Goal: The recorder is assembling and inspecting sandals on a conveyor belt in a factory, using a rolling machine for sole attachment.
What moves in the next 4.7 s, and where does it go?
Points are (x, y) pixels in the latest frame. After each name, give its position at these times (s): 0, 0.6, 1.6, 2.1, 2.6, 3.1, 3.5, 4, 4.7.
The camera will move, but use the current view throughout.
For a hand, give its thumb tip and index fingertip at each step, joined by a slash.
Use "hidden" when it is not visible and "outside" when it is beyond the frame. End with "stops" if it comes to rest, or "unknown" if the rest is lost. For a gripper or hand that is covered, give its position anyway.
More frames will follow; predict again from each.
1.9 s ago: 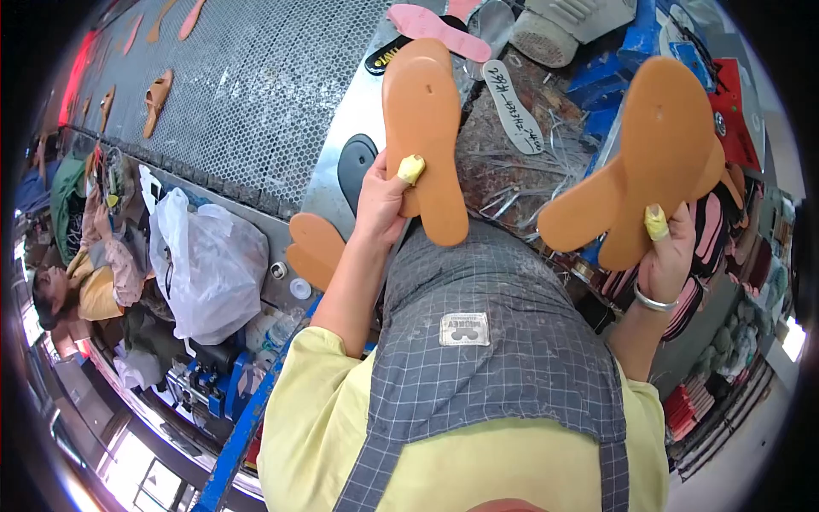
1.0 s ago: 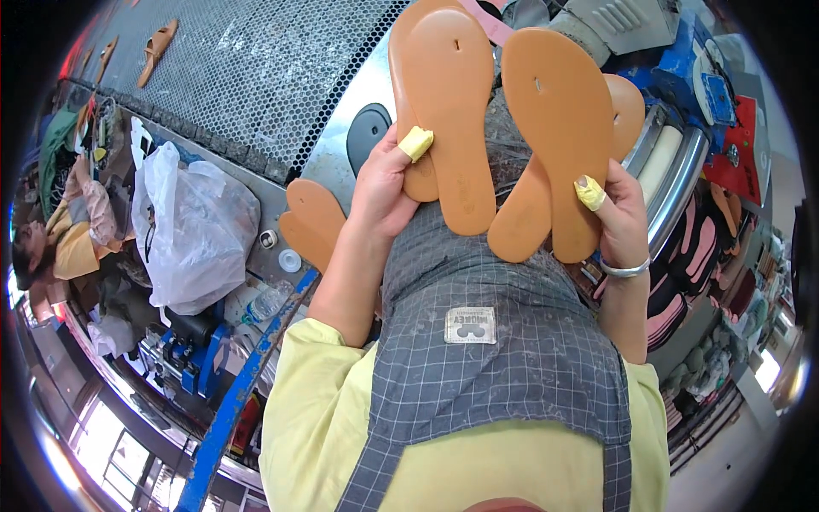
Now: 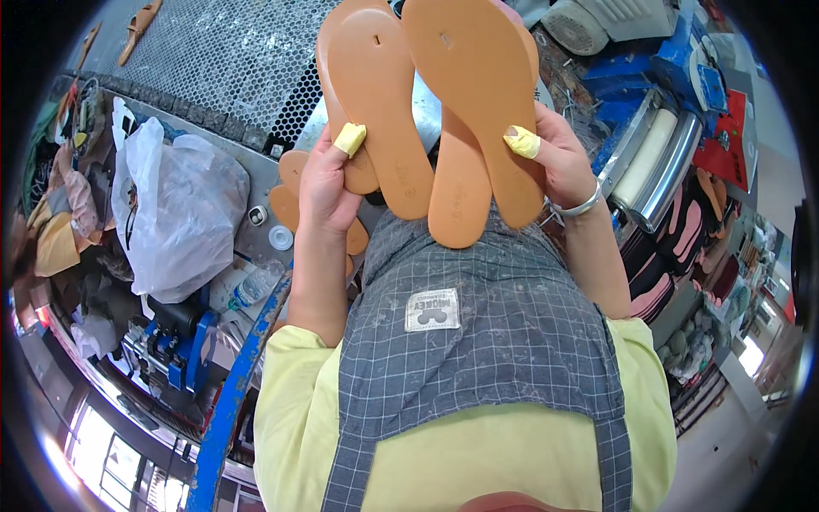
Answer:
stack of tan soles: (375, 105) (384, 95) (318, 221) (315, 238) (324, 219) (311, 212) stops
tan sole: (486, 100) (458, 88) (482, 124) (499, 114) (522, 133) (528, 130) (561, 97) (557, 110) (523, 98)
tan sole: (463, 156) (437, 148) (465, 180) (481, 181) (500, 197) (501, 187) (513, 139) (443, 54) (418, 47)
left hand: (351, 130)/(359, 106) (399, 131)/(399, 109) (346, 254)/(327, 255) (346, 258)/(331, 257) (348, 241)/(321, 237) (459, 182)/(458, 143) (533, 166)/(547, 124) (462, 107)/(469, 94) (438, 87)/(441, 68)
right hand: (514, 133)/(489, 103) (474, 127)/(462, 104) (503, 156)/(489, 131) (520, 153)/(506, 129) (541, 173)/(527, 142) (546, 164)/(533, 144) (577, 133)/(563, 114) (551, 156)/(543, 121) (510, 175)/(512, 122)

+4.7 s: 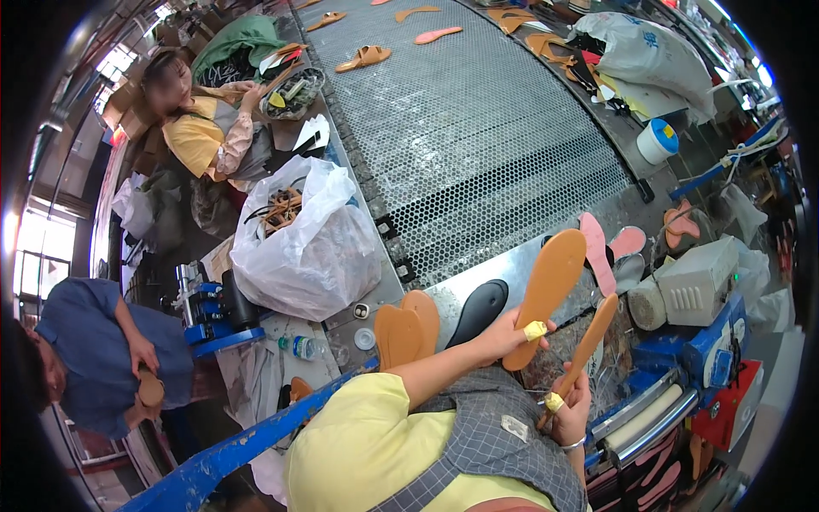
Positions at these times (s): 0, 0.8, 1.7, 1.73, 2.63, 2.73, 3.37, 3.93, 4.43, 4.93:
tan sole: (582, 356) (592, 326) (562, 280) (560, 280) (545, 290) (541, 287) (478, 290) (474, 313) (467, 339) (469, 337)
tan sole: (546, 294) (505, 253) (466, 254) (464, 254) (465, 256) (463, 254) (435, 262) (426, 305) (399, 314) (402, 312)
left hand: (542, 327)/(550, 314) (491, 258)/(517, 276) (449, 259)/(476, 265) (448, 259)/(475, 265) (456, 263)/(476, 265) (453, 265)/(473, 265) (429, 293)/(448, 288) (447, 353)/(444, 333) (427, 355)/(423, 331) (432, 359)/(435, 337)
right hand: (548, 399)/(567, 367) (565, 363)/(576, 342) (539, 326)/(550, 296) (539, 327)/(550, 297) (530, 332)/(538, 306) (527, 329)/(534, 303) (472, 334)/(480, 313) (457, 361)/(465, 328) (441, 371)/(434, 342) (448, 367)/(444, 340)

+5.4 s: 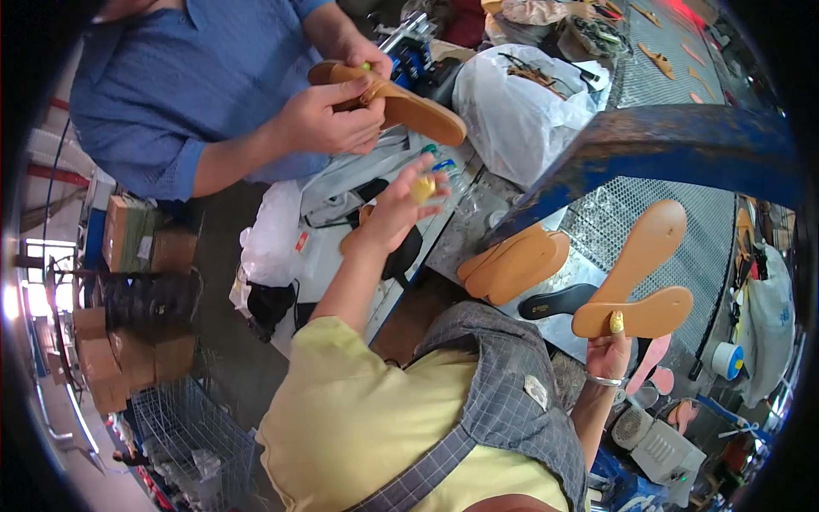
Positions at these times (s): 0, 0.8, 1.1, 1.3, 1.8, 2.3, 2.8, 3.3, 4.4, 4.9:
tan sole: (637, 315) (619, 347) (615, 343) (611, 343) (612, 343) (611, 349) (605, 349) (609, 349) (603, 348) (600, 344)
tan sole: (636, 260) (617, 293) (612, 288) (608, 290) (607, 291) (607, 297) (601, 297) (601, 294) (587, 293) (581, 293)
tan sandal with white-trimmed strap: (388, 102) (378, 133) (376, 140) (378, 137) (401, 133) (390, 162) (382, 157) (374, 136) (346, 127) (349, 126)
left hand: (433, 187)/(448, 174) (443, 183)/(410, 154) (443, 198)/(402, 167) (442, 199)/(404, 170) (428, 195)/(402, 175) (384, 177)/(408, 159) (367, 175)/(406, 159) (371, 182)/(384, 157) (339, 172)/(372, 151) (346, 179)/(365, 154)
right hand: (619, 317)/(618, 309) (600, 347)/(602, 337) (595, 344)/(595, 335) (592, 343)/(591, 335) (590, 343)/(592, 334) (590, 350)/(590, 342) (584, 350)/(584, 342) (576, 352)/(588, 337) (567, 354)/(579, 339) (564, 352)/(577, 337)

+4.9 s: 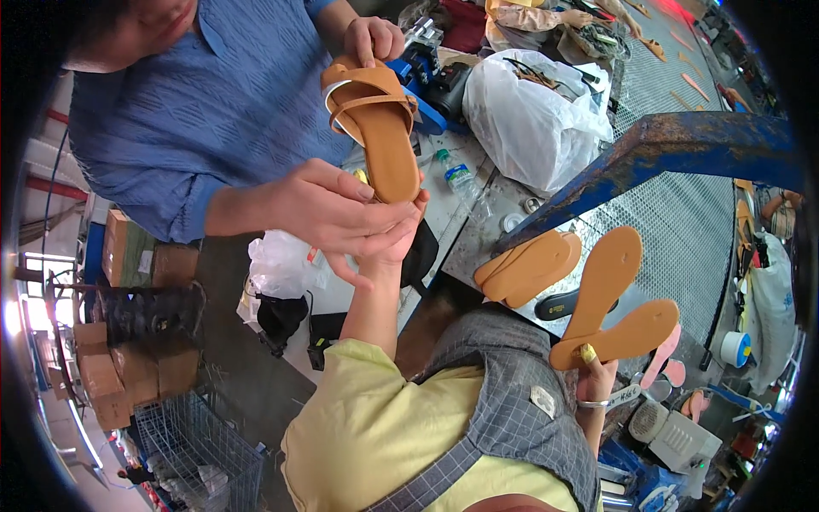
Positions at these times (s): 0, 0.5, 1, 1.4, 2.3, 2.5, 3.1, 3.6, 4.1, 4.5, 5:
tan sole: (621, 338) (621, 335) (621, 335) (623, 335) (635, 364) (630, 357) (607, 348) (599, 351) (612, 377) (614, 373) (620, 365)
tan sole: (599, 289) (597, 286) (599, 287) (601, 287) (633, 313) (625, 307) (589, 300) (582, 304) (607, 326) (604, 322) (596, 312)
tan sandal with white-trimmed strap: (376, 127) (383, 133) (373, 145) (393, 138) (379, 177) (363, 190) (353, 220) stops
left hand: (371, 182)/(389, 158) (378, 172)/(399, 151) (371, 170)/(390, 174) (377, 170)/(406, 173) (357, 190)/(358, 185) (342, 203)/(343, 198) (343, 240)/(347, 232) (342, 243)/(348, 231) (384, 278)/(380, 267) (573, 325)/(574, 332) (580, 331)/(584, 325)
right hand: (587, 348)/(598, 334) (586, 346)/(595, 331) (588, 346)/(597, 332) (590, 346)/(600, 333) (608, 365)/(618, 352) (605, 359)/(615, 345) (579, 358)/(588, 344) (570, 362)/(580, 347) (582, 381)/(595, 367) (581, 377)/(591, 364) (586, 372)/(591, 358)

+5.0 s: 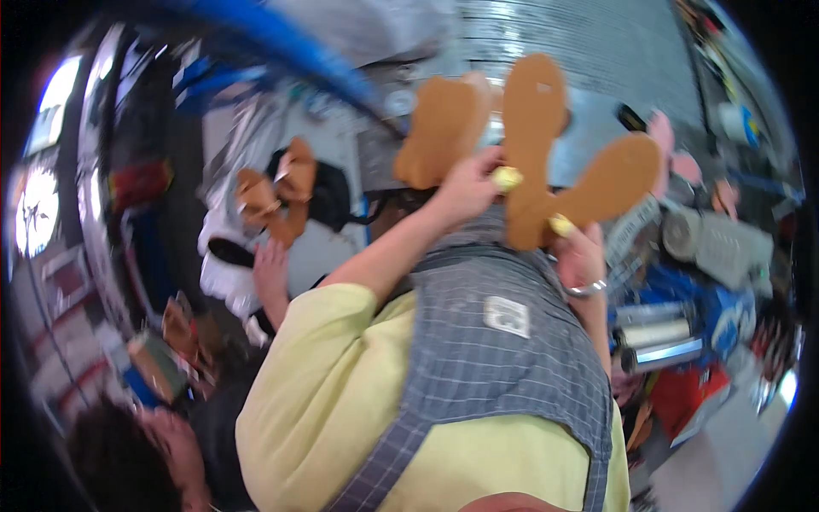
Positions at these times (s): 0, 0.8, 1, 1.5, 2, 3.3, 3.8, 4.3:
tan sole: (599, 192) (586, 190) (583, 194) (583, 194) (657, 261) (671, 233) (673, 240) (667, 239)
tan sole: (530, 143) (538, 141) (537, 146) (537, 146) (650, 184) (659, 164) stops
tan sandal with white-trimmed strap: (262, 205) (268, 200) (261, 210) (283, 218) (434, 207) outside outside outside
left hand: (520, 177)/(525, 165) (294, 230)/(272, 231) (284, 234)/(282, 226) (297, 251)/(310, 233) (400, 252)/(401, 232) outside outside outside
right hand: (558, 221)/(559, 199) (564, 213)/(565, 194) (562, 216)/(562, 199) (560, 215)/(563, 196) (620, 262)/(637, 246) (639, 229)/(648, 221) (643, 234)/(649, 228) (636, 235)/(643, 228)

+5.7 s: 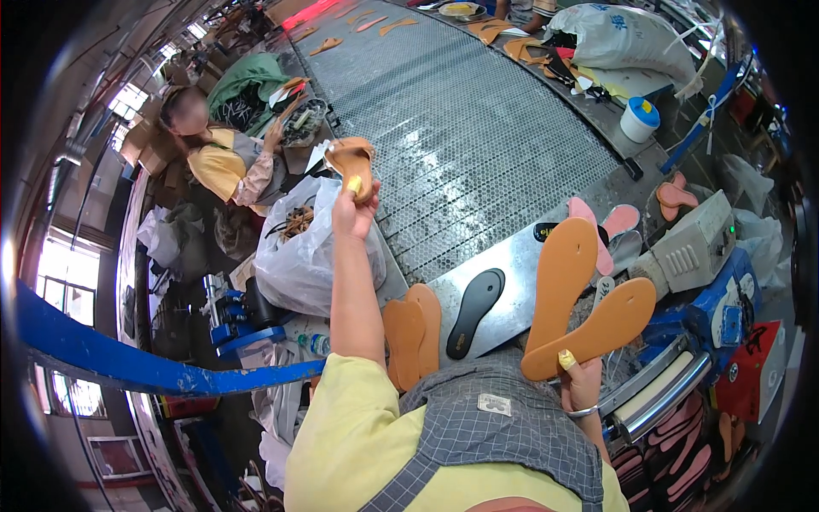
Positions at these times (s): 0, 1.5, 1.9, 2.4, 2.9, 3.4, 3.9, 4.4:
tan sole: (596, 333) (566, 357) (565, 353) (568, 351) (571, 343) (582, 341) (596, 336) (601, 339)
tan sole: (559, 287) (535, 320) (537, 318) (540, 318) (537, 309) (547, 304) (557, 298) (564, 300)
tan sandal with white-trimmed strap: (353, 166) (402, 157) (418, 172) (404, 151) (390, 113) stops
left hand: (350, 181)/(359, 171) (392, 170)/(401, 166) (409, 187)/(414, 182) (384, 160)/(394, 161) (458, 237)/(456, 229) (488, 289)/(488, 269) (534, 323)/(538, 306) (533, 314)/(537, 296)
right hand: (564, 353)/(571, 341) (535, 372)/(542, 362) (536, 367)/(543, 359) (538, 365)/(545, 357) (540, 359)/(546, 351) (552, 361)/(557, 350) (565, 358)/(571, 346) (569, 361)/(575, 348)

